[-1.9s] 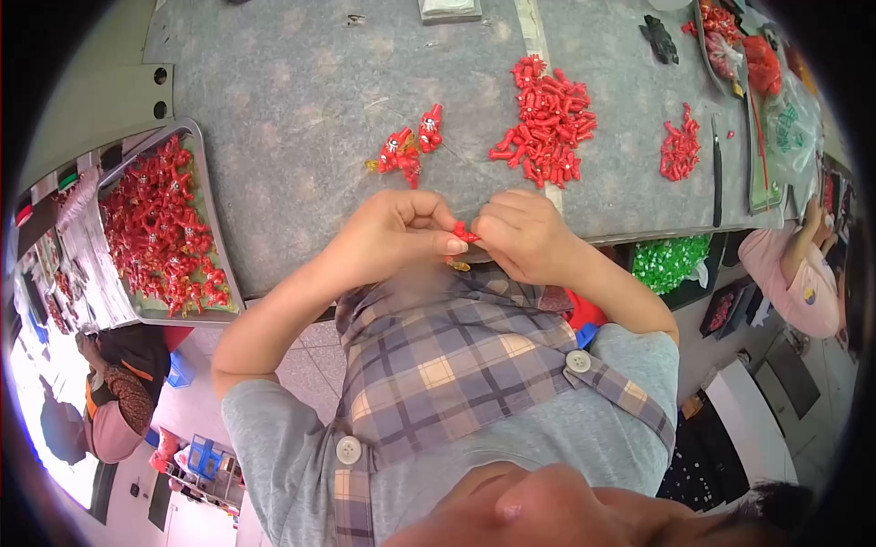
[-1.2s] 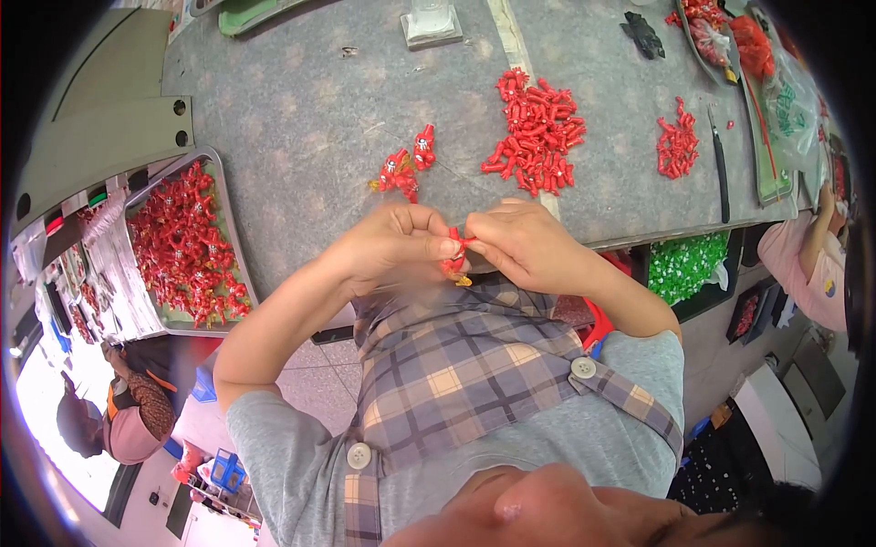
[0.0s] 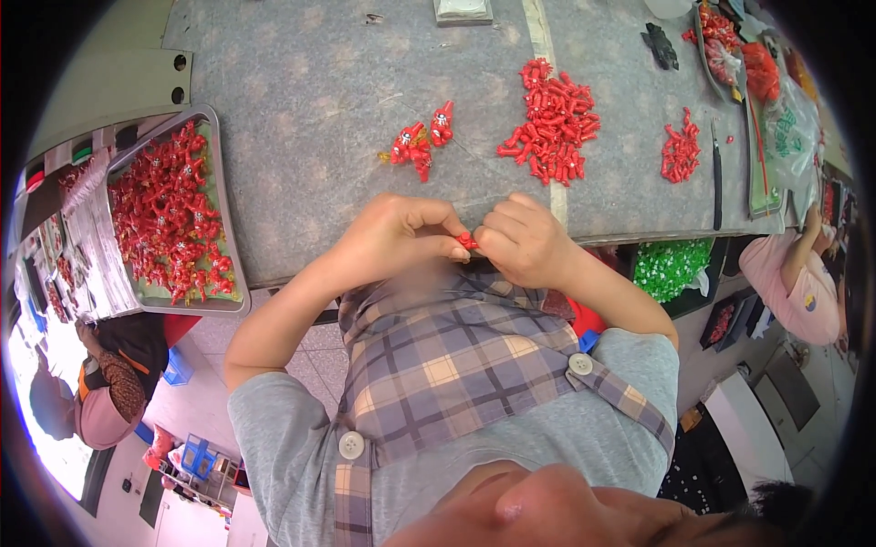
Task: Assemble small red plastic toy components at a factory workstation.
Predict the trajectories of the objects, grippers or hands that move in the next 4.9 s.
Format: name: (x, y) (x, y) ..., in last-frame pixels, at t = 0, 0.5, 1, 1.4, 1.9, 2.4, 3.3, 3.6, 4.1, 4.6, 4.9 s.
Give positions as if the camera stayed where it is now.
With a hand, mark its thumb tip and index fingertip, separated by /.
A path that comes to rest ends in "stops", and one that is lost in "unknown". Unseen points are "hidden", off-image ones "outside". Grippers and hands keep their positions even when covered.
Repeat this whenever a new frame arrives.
red toy figure body: (464, 242) (466, 237) (468, 233) (471, 230) (474, 220) (486, 212) (479, 186) (472, 178) (454, 168) (440, 152) (423, 141)
red toy leg piece: (474, 245) (475, 241) (475, 241) (480, 236) (488, 208) (500, 205) (492, 176) (484, 168) (465, 150) (422, 145) (403, 137)
small red toy limb piece: hidden hidden hidden hidden hidden hidden (683, 113) (634, 125) (494, 174) (509, 81) outside
right hand: (485, 248)/(494, 244) (484, 243)/(497, 242) (481, 245)/(491, 240) (489, 239)/(503, 238) (487, 237)/(507, 225) (523, 196)/(517, 185) (676, 120)/(680, 118) (565, 153)/(553, 135) (495, 182)/(496, 157) (520, 95)/(511, 79) outside

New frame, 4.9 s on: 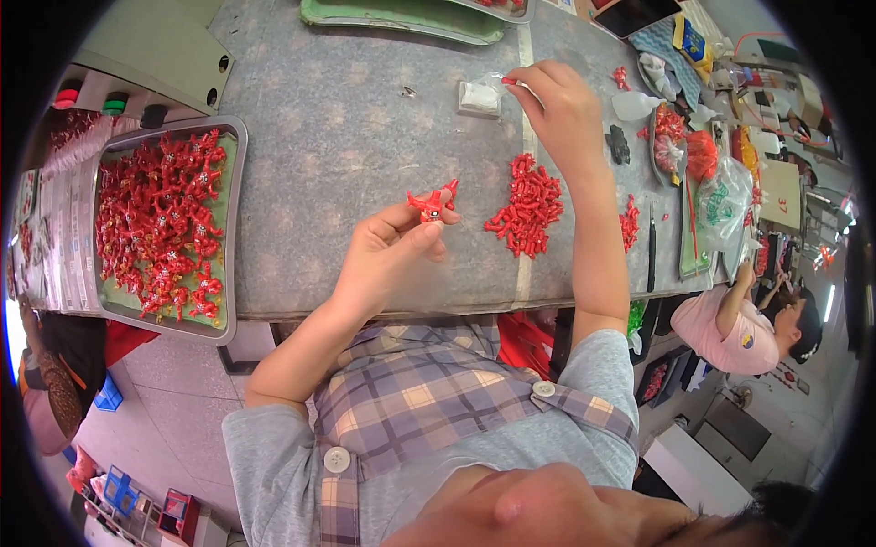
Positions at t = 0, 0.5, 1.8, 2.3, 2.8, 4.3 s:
red toy figure body: (431, 208) (422, 204) (451, 247) (453, 258) (465, 257) (450, 277)
red toy leg piece: (415, 201) (404, 198) (430, 246) (436, 257) (451, 249) (437, 260)
small red toy limb piece: (509, 82) (515, 85) (476, 250) (469, 260) (480, 263) (456, 284)
left hand: (436, 223)/(449, 203) (424, 214)/(438, 193) (449, 258)/(451, 235) (452, 270)/(454, 249) (462, 268)/(460, 249) (437, 259)/(436, 265)
right hand: (517, 82)/(518, 76) (518, 88)/(521, 81) (469, 256)/(476, 238) (464, 271)/(483, 261) (474, 274)/(486, 269) (450, 294)/(467, 285)

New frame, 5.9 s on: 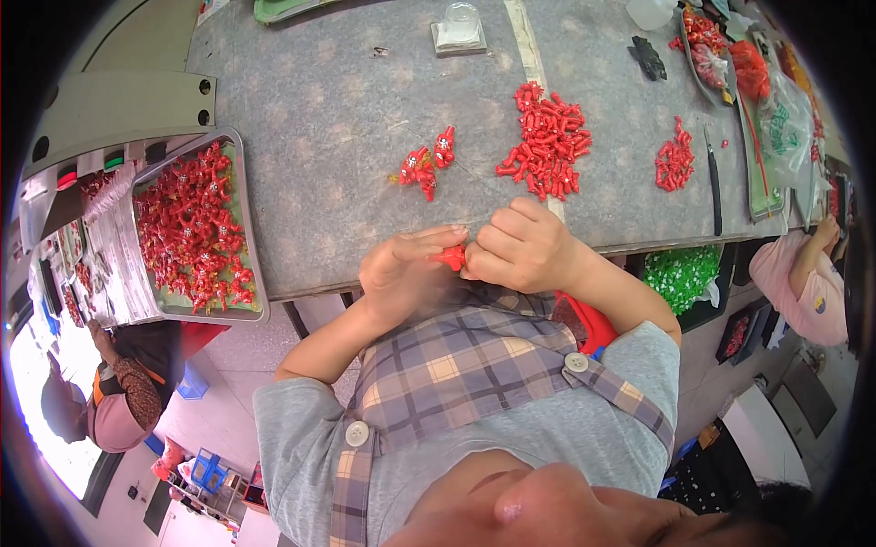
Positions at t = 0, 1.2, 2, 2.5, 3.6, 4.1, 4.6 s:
red toy figure body: (453, 257) (459, 233) (463, 231) (463, 232) hidden hidden hidden
red toy leg piece: (438, 258) (442, 217) (447, 216) (446, 216) hidden hidden hidden
red toy figure body: (443, 146) (443, 146) (443, 146) (443, 146) (443, 146) (445, 159) (447, 171)
red toy leg piece: hidden hidden hidden hidden hidden (531, 181) (507, 189)
left hand: (451, 265)/(435, 251) (440, 219)/(445, 220) (446, 219)/(447, 221) (447, 219)/(448, 219) (180, 250)/(163, 244) (460, 155)/(447, 136) (461, 189)/(451, 165)

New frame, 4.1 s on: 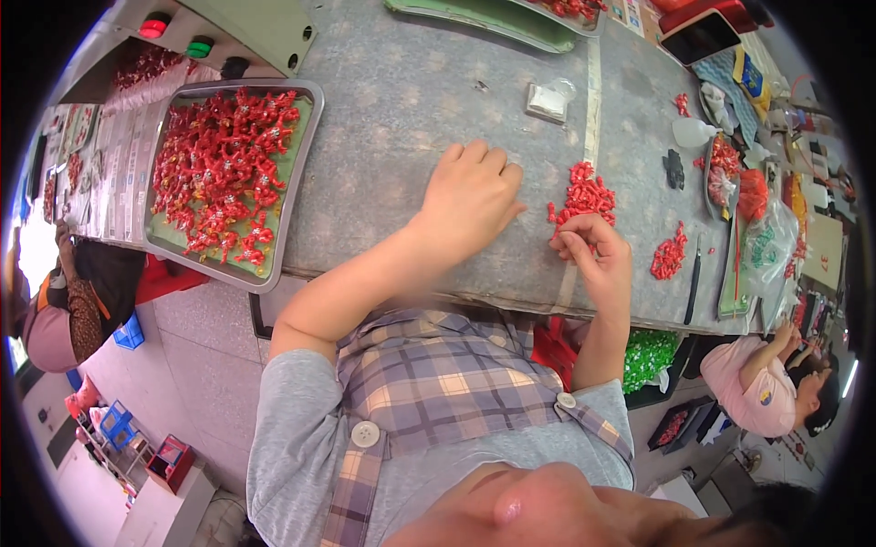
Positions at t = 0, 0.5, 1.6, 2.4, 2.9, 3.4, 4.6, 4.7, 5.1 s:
red toy figure body: (504, 198) (503, 209) (490, 236) (482, 208) (469, 204) (481, 204) (507, 245) (508, 245) (501, 257)
red toy leg piece: (558, 239) (549, 239) (520, 246) (581, 132) (576, 90) (572, 90) (526, 253) (527, 254) (519, 262)
left hand: (511, 199)/(509, 179) (508, 227)/(508, 205) (507, 250)/(502, 229) (500, 225)/(503, 208) (487, 217)/(492, 199) (467, 194)/(496, 180) (505, 256)/(515, 237) (505, 258)/(514, 238) (497, 267)/(505, 247)
right hand: (563, 233)/(563, 231) (565, 238)/(558, 230) (524, 253)/(525, 240) (584, 140)/(590, 135) (576, 84)/(583, 86) (576, 82)/(585, 85) (530, 259)/(537, 248) (529, 260)/(537, 249) (521, 267)/(529, 255)

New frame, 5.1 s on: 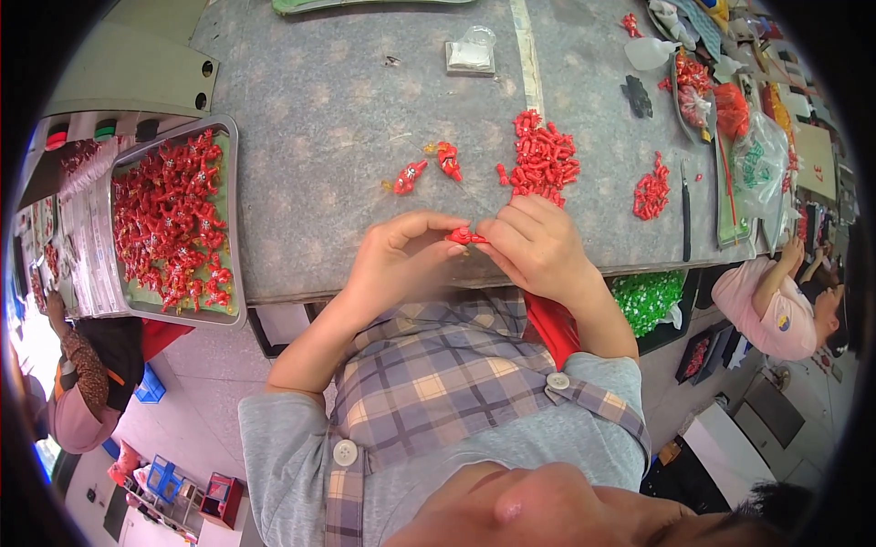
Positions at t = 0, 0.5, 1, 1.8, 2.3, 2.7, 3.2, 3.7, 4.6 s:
red toy figure body: (460, 237) (453, 251) (452, 258) (453, 258) (453, 259) (450, 257) (450, 264) (453, 264) (452, 251)
red toy leg piece: (479, 239) (469, 252) (467, 261) (465, 261) (462, 263) (462, 252) (460, 268) (462, 268) (465, 252)
left hand: (458, 249)/(462, 226) (451, 264)/(453, 242) (448, 270)/(448, 250) (449, 271)/(447, 252) (448, 268)/(445, 258) (455, 253)/(447, 256) (445, 274)/(445, 264) (451, 276)/(451, 261) (452, 256)/(453, 249)
right hand: (483, 243)/(487, 230) (475, 256)/(481, 245) (485, 264)/(480, 249) (483, 268)/(477, 252) (478, 269)/(474, 257) (467, 260)/(479, 256) (470, 271)/(470, 263) (472, 273)/(472, 263) (472, 259)/(484, 256)

